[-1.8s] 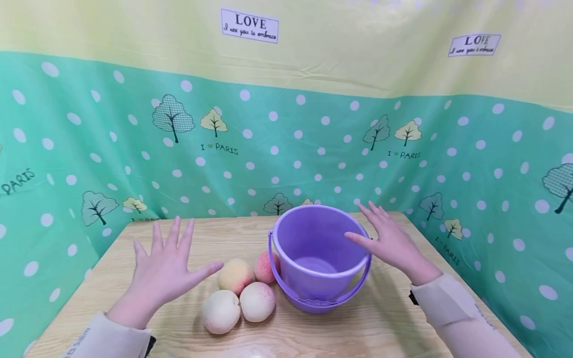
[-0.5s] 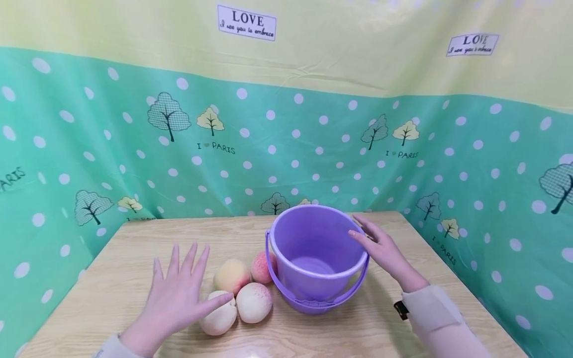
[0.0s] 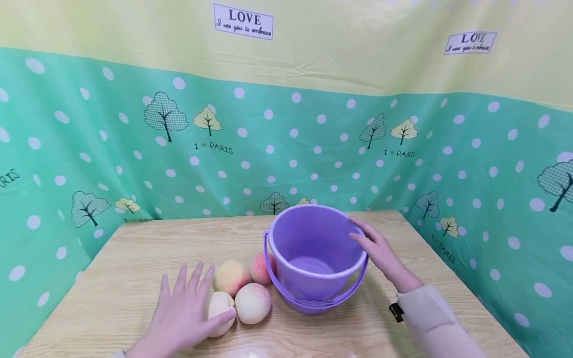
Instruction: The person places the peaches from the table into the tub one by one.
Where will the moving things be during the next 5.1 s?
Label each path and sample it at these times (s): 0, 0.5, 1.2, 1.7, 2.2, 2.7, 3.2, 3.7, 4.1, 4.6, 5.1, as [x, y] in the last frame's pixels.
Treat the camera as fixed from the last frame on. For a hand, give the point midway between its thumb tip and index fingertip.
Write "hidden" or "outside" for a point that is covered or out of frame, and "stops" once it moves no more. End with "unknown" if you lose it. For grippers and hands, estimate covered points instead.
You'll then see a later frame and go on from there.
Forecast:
pale cream peach: [217, 313] [217, 313] [217, 313] [217, 313] [217, 313] [217, 313] [217, 311] [217, 308] [216, 306] [219, 298] [223, 288]
left hand: [219, 292] [223, 298] [226, 306] [226, 310] [224, 313] [225, 314] [225, 314] [224, 311] [223, 306] [225, 298] [229, 286]

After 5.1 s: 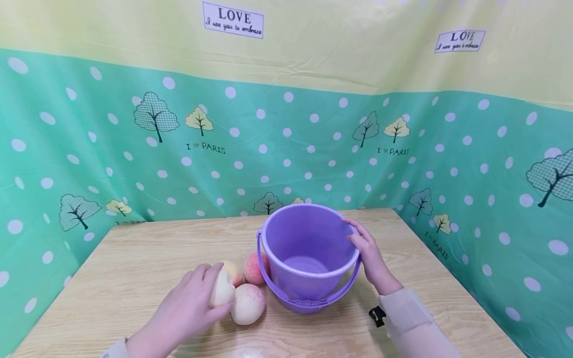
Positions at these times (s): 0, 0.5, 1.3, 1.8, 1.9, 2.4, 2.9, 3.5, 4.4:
pale cream peach: [216, 289] [219, 282] [219, 275] [220, 269] [221, 268] [224, 261] [226, 256] [228, 254] [233, 248]
left hand: [222, 287] [224, 281] [225, 273] [227, 266] [227, 266] [230, 260] [231, 256] [233, 255] [238, 253]

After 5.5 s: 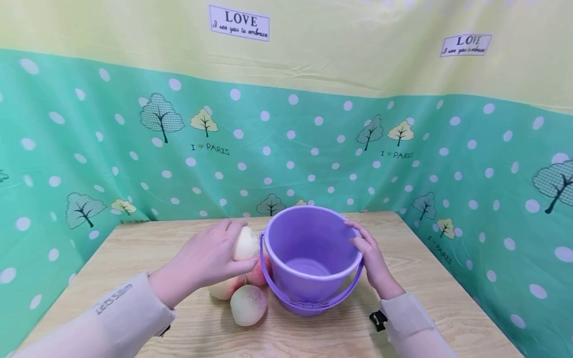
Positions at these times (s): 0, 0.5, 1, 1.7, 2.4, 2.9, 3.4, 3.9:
pale cream peach: [241, 246] [242, 244] [242, 241] [251, 231] [259, 229] [264, 226] [274, 222] [280, 221]
left hand: [245, 247] [248, 243] [248, 239] [255, 235] [263, 232] [268, 229] [278, 222] [285, 222]

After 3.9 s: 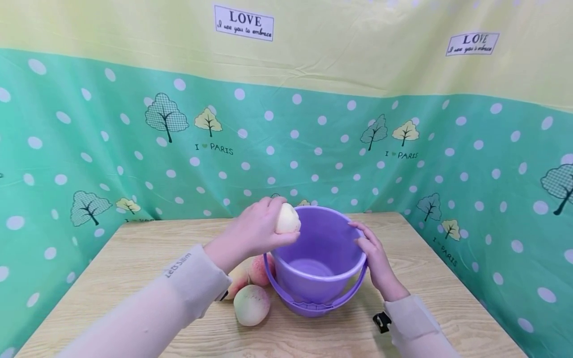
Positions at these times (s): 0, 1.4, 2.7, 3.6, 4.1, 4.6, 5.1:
pale cream peach: [283, 221] [304, 233] [308, 230] [309, 274] stops
left hand: [288, 222] [315, 236] [321, 235] [320, 234] [318, 232] [309, 225] [301, 223]

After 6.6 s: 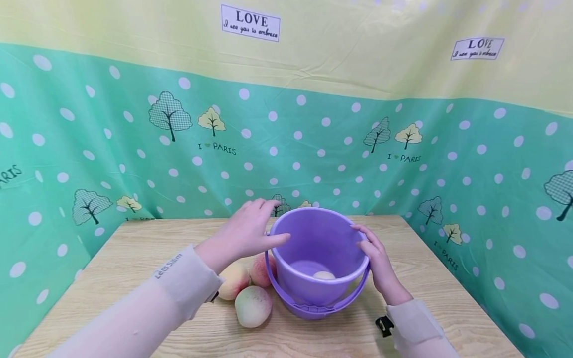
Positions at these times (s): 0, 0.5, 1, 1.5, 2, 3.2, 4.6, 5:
left hand: [279, 221] [268, 223] [258, 226] [251, 232] [246, 237] [240, 257] [236, 270] [236, 272]

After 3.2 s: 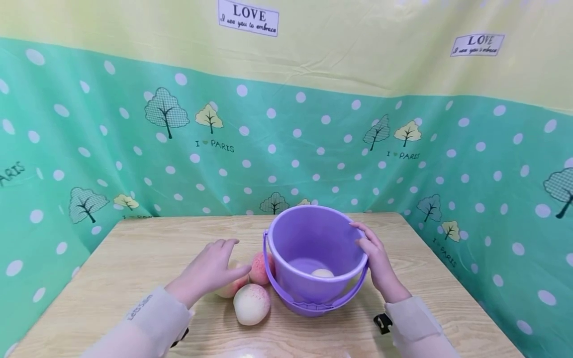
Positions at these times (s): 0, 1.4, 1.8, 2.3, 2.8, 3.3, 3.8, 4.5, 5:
left hand: [238, 256] [234, 268] [235, 270] stops

